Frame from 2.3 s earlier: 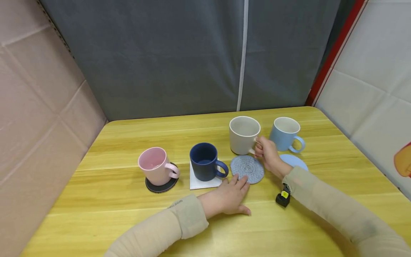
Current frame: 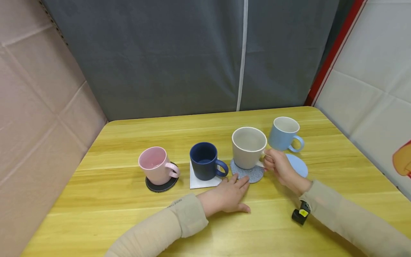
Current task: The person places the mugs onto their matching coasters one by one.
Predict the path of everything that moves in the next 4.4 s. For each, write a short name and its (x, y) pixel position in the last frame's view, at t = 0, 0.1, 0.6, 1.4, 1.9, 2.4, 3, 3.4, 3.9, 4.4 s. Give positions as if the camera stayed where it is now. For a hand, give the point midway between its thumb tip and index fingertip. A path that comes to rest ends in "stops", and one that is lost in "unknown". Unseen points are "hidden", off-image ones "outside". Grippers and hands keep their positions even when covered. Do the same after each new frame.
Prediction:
right hand: (272, 158) (272, 158) (274, 161) (276, 165) (275, 166) (274, 167) (272, 167) stops

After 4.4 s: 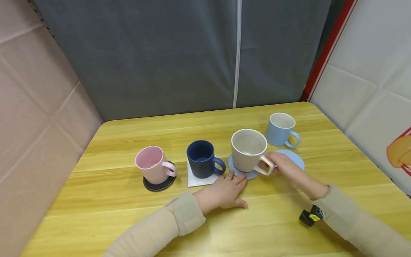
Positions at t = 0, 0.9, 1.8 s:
left hand: (249, 194) (271, 215) (312, 222)

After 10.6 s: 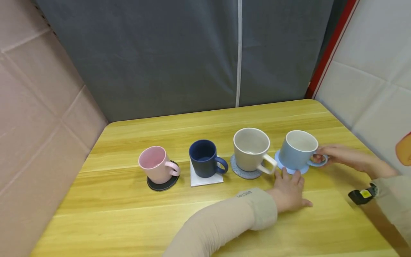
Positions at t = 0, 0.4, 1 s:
left hand: (311, 193) (315, 196) (318, 211)
right hand: (319, 156) (320, 152) (323, 148)

